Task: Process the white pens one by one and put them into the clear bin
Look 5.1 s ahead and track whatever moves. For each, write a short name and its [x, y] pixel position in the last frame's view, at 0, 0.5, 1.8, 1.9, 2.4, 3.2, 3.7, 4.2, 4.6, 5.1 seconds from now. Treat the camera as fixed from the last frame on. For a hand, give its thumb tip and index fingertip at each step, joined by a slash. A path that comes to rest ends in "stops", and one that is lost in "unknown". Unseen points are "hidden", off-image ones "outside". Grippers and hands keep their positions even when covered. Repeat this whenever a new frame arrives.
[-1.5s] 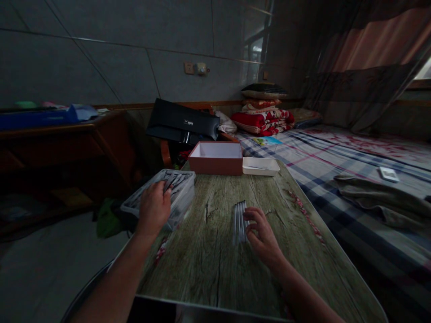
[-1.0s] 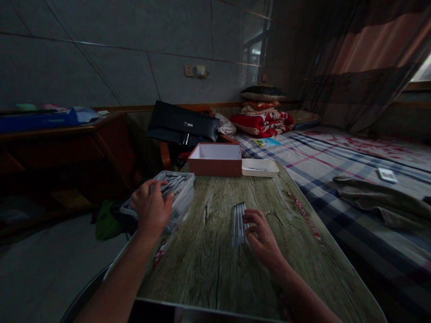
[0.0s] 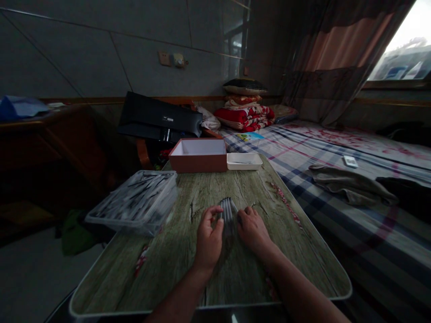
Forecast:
white pen: [232, 215] [235, 202] [218, 217] [222, 234] [221, 223] [212, 218] [211, 218] [211, 217] [211, 217] [208, 216]
left hand: [220, 219]/[222, 210] [218, 212]/[222, 206] [221, 216]/[224, 220] [226, 221]/[228, 220] [227, 229]/[230, 220] [219, 215]/[223, 217] [219, 215]/[221, 217] [217, 214]/[220, 216] [216, 214]/[219, 216] [210, 212]/[212, 213]
right hand: [241, 223]/[237, 221] [237, 214]/[233, 211] [237, 213]/[235, 223] [242, 207]/[241, 220] [240, 209]/[244, 225] [234, 214]/[234, 225] [234, 214]/[235, 227] [231, 218]/[233, 224] [231, 217]/[233, 226] [233, 221]/[232, 223]

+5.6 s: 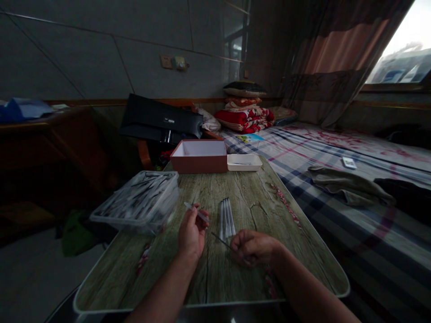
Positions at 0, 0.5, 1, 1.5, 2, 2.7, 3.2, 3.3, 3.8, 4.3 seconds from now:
white pen: [197, 214] [215, 222] [217, 230] [220, 233] [213, 231] [137, 180] hidden hidden hidden hidden
thin pen refill: [223, 241] [225, 234] [229, 225] [225, 230] [215, 238] hidden hidden hidden hidden hidden
left hand: [198, 207]/[199, 206] [221, 218]/[223, 221] [222, 220]/[227, 215] [224, 223]/[229, 220] [220, 222]/[220, 220] [137, 183]/[138, 178] [149, 186]/[143, 181] [150, 186]/[143, 181] [149, 186]/[144, 179] [135, 186]/[143, 179]
right hand: [238, 256]/[242, 255] [227, 238]/[228, 238] [243, 227]/[240, 212] [239, 232]/[233, 215] [245, 221]/[241, 210] [243, 223]/[238, 214] stops

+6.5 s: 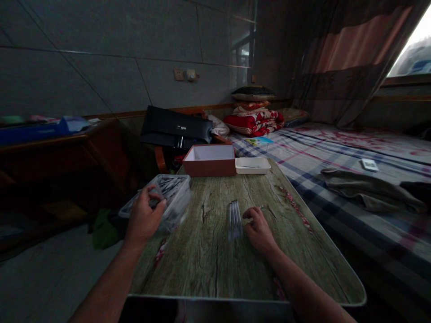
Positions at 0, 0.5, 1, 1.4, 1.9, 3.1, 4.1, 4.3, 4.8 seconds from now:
white pen: [239, 218] [239, 218] [239, 218] [239, 218] [233, 210] [230, 214] [234, 232] [232, 236] [228, 215]
left hand: [164, 199]/[155, 185] [165, 202]/[168, 199] [222, 227]/[227, 225] [232, 223]/[237, 223] [239, 213]/[243, 211] [237, 217]/[243, 216] [239, 223]/[241, 215] [239, 226]/[242, 222] [236, 216]/[238, 213]
right hand: [250, 227]/[244, 220] [250, 227]/[244, 220] [244, 230]/[239, 224] [250, 230]/[246, 222] [242, 227]/[235, 219] [236, 220]/[229, 221] [251, 207]/[250, 219] [249, 207]/[253, 224] [247, 207]/[249, 222]

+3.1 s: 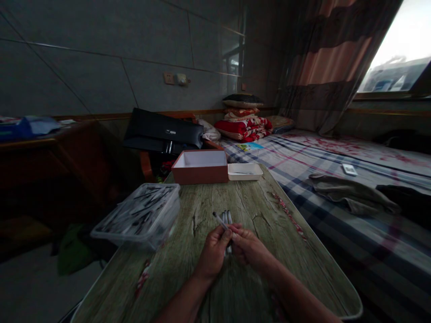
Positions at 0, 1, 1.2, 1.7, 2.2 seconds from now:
white pen: [224, 226] [228, 246] [226, 251] [222, 227] [216, 224]
left hand: [232, 229]/[238, 227] [235, 236]/[236, 225] [235, 240]/[237, 234] [230, 228]/[233, 224] [224, 224]/[227, 223]
right hand: [231, 232]/[223, 233] [246, 216]/[245, 229] [244, 217]/[248, 235] [242, 217]/[245, 233] [239, 220]/[241, 236]

